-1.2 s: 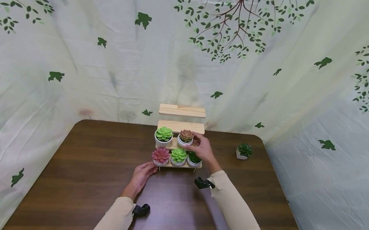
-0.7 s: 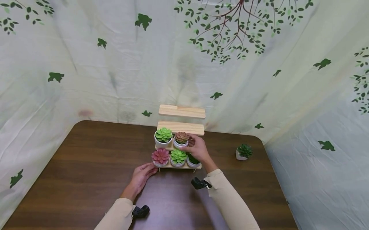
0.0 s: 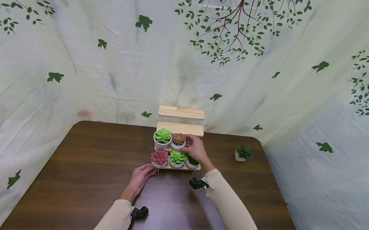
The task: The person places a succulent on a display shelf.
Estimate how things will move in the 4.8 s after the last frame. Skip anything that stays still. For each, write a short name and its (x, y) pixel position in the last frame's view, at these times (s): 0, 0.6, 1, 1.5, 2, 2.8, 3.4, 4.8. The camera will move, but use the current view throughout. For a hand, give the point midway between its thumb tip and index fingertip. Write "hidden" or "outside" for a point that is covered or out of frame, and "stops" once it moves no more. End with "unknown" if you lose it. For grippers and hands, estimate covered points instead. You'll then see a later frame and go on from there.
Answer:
dark green succulent in angular white pot: (243, 153) (243, 153) (243, 153) (243, 153) (243, 153) (244, 154) (242, 155) (221, 146)
right hand: (174, 142) (190, 140) (210, 144) (228, 153) (239, 160) (236, 154) (234, 156) (216, 149)

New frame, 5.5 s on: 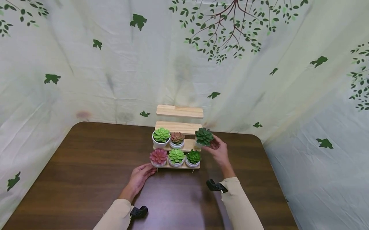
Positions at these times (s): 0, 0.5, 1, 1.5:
dark green succulent in angular white pot: (204, 138) (196, 138) (194, 139) (193, 139)
right hand: (200, 140) (194, 141) stops

